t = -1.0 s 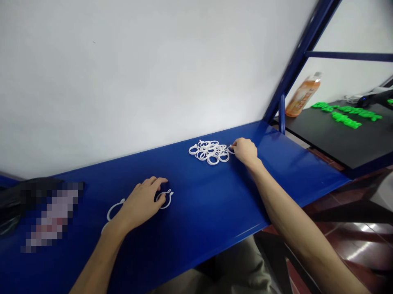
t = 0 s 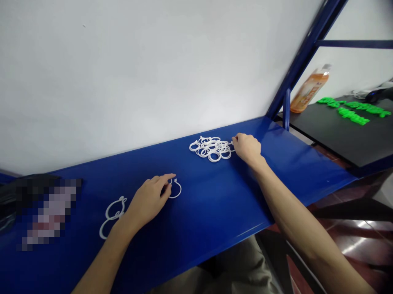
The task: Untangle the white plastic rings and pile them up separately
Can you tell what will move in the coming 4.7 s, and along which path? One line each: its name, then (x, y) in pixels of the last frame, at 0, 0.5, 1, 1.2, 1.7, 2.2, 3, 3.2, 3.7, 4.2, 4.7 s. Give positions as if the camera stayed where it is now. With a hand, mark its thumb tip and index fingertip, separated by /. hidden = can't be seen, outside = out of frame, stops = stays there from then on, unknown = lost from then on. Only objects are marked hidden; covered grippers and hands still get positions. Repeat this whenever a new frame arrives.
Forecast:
white plastic ring: (174, 189) (180, 187) (184, 180) (186, 177) (187, 190) (222, 135) (225, 140) stops
white plastic ring: (115, 210) (115, 210) (115, 210) (115, 210) (115, 210) (128, 203) (150, 191) (153, 190) (172, 181) (182, 185) (184, 187)
left hand: (169, 184)/(175, 177) (177, 181)/(176, 178) (181, 182)/(177, 180) (179, 182)/(180, 180) (173, 182)/(178, 186) (146, 177)/(138, 176) (150, 185)/(163, 176) (158, 185)/(164, 181) (167, 177)/(165, 180) (175, 180)/(174, 178) (177, 184)/(177, 186)
right hand: (235, 139)/(237, 141) (182, 186)/(182, 181) (184, 185)/(187, 184) (182, 185)/(184, 179) (185, 185)/(185, 187) (226, 131)/(223, 130) (232, 131)/(231, 132) (222, 132)/(220, 131) (179, 191)/(179, 179) (185, 181)/(181, 183) (186, 183)/(181, 186)

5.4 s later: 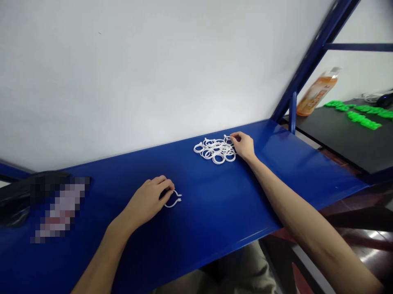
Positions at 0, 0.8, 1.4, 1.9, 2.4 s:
white plastic ring: (170, 198) (184, 188) (191, 190) (192, 197) (204, 160)
left hand: (173, 188)/(174, 192) (179, 181)/(177, 187) (184, 183)/(183, 179) (184, 186)/(184, 191) (184, 181)/(180, 173)
right hand: (232, 137)/(230, 137) (188, 182)/(182, 177) (188, 184)/(187, 184) (188, 192)/(187, 193) (204, 156)/(198, 154)

